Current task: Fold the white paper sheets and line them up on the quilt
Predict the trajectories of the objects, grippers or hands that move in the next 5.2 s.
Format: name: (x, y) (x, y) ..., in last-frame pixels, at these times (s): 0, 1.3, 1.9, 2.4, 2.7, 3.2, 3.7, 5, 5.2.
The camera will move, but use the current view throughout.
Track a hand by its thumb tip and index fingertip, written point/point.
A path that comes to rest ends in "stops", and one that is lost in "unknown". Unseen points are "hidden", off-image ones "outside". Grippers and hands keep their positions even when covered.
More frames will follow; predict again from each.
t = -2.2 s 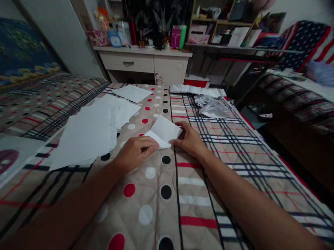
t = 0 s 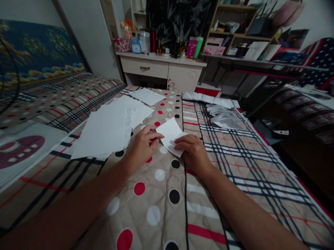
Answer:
left hand: (158, 139)/(165, 138) (157, 149)/(169, 152) (159, 150)/(171, 149) (159, 150)/(170, 151) (156, 150)/(169, 152) (158, 150)/(168, 153) (157, 146)/(166, 151) (159, 155)/(170, 154) (160, 157)/(170, 153)
right hand: (181, 148)/(174, 150) (181, 141)/(179, 144) (179, 152)/(180, 148) (178, 142)/(180, 142) (177, 142)/(181, 139) (178, 141)/(180, 139) (176, 140)/(179, 138) (177, 140)/(181, 138) (177, 140)/(182, 138)

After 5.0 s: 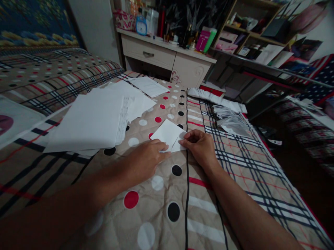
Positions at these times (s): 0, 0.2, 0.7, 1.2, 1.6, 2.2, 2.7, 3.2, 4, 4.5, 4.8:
folded white paper sheet: (169, 136) (169, 136) (169, 134) (169, 135) (171, 136) (177, 134) (175, 125) (166, 160) (167, 165) stops
left hand: (157, 157)/(170, 156) (158, 159)/(170, 155) (163, 157)/(173, 153) (163, 157)/(176, 151) (164, 157)/(176, 151) (170, 150)/(173, 151) (165, 129)/(164, 137) (161, 146)/(148, 150) (161, 163)/(162, 149) (157, 158)/(159, 157) (157, 159)/(159, 160)
right hand: (180, 141)/(184, 139) (180, 141)/(185, 139) (180, 140)/(185, 139) (181, 142)/(186, 139) (187, 147)/(190, 139) (190, 142)/(192, 141) (170, 144)/(170, 139) (187, 140)/(188, 141) (171, 154)/(173, 151) (168, 144)/(175, 149) (168, 145)/(174, 149)

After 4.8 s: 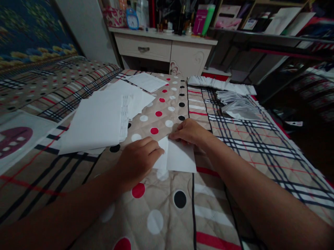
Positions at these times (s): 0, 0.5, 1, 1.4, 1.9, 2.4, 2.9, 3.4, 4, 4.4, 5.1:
folded white paper sheet: (171, 156) (171, 154) (172, 154) (172, 155) (172, 155) (174, 155) (175, 155) (174, 157) (162, 162) (166, 156) (160, 152)
left hand: (160, 151)/(162, 152) (161, 150)/(164, 152) (162, 151)/(163, 155) (166, 152)/(164, 155) (164, 149)/(170, 142) (163, 156)/(171, 146) (162, 163)/(174, 156) (162, 162)/(172, 158) (161, 137)/(158, 147) (151, 139)/(152, 148) (143, 124)/(148, 120)
right hand: (170, 137)/(177, 140) (170, 137)/(176, 140) (170, 136)/(177, 140) (170, 137)/(176, 140) (170, 136)/(176, 141) (176, 136)/(180, 133) (172, 136)/(170, 134) (170, 136)/(168, 135) (162, 137)/(163, 139) (169, 132)/(170, 134) (173, 138)/(177, 138)

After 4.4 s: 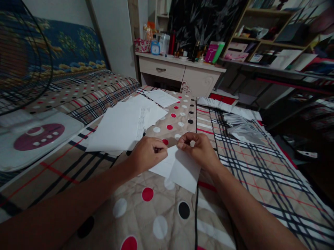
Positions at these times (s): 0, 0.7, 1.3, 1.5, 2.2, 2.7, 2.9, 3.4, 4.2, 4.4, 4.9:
folded white paper sheet: (175, 167) (169, 162) (173, 162) (174, 161) (172, 154) (171, 151) stops
left hand: (163, 150)/(163, 158) (158, 135)/(162, 132) (176, 184)/(177, 159) (172, 182)/(180, 162) (165, 171)/(177, 163) (170, 168)/(172, 168) (170, 165)/(169, 166) (170, 167)/(168, 167) (166, 156)/(160, 162) stops
right hand: (179, 145)/(180, 147) (182, 151)/(186, 152) (191, 157)/(180, 154) (186, 159)/(179, 156) stops

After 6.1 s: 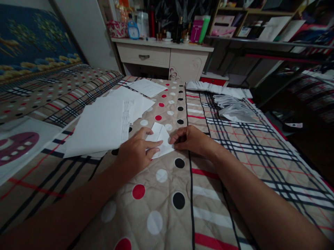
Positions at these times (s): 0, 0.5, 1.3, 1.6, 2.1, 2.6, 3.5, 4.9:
folded white paper sheet: (161, 141) (161, 140) (161, 138) (161, 141) (159, 141) (160, 143) (164, 140) (171, 143)
left hand: (157, 147)/(162, 142) (164, 149)/(163, 143) (164, 147)/(163, 144) (159, 149)/(163, 143) (157, 158)/(162, 144) (154, 145)/(162, 143) (165, 159)/(171, 159) (167, 147)/(170, 140)
right hand: (176, 148)/(170, 144) (176, 148)/(170, 145) (163, 152)/(172, 144) (175, 149)/(173, 144) (175, 149)/(172, 146) (175, 149)/(175, 140) (173, 136)/(177, 139) (175, 145)/(180, 135)

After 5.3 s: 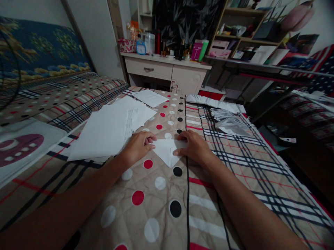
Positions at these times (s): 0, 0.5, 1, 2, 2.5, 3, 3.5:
left hand: (153, 146)/(156, 141) (166, 149)/(167, 135) (168, 150)/(169, 138) (168, 148)/(168, 144) (166, 148)/(166, 151) (167, 152)/(167, 154) (161, 154)/(173, 152)
right hand: (175, 153)/(179, 140) (174, 153)/(175, 138) (175, 153)/(176, 139) (175, 150)/(174, 148) (179, 150)/(175, 151) (181, 149)/(175, 153) (192, 151)/(184, 150)

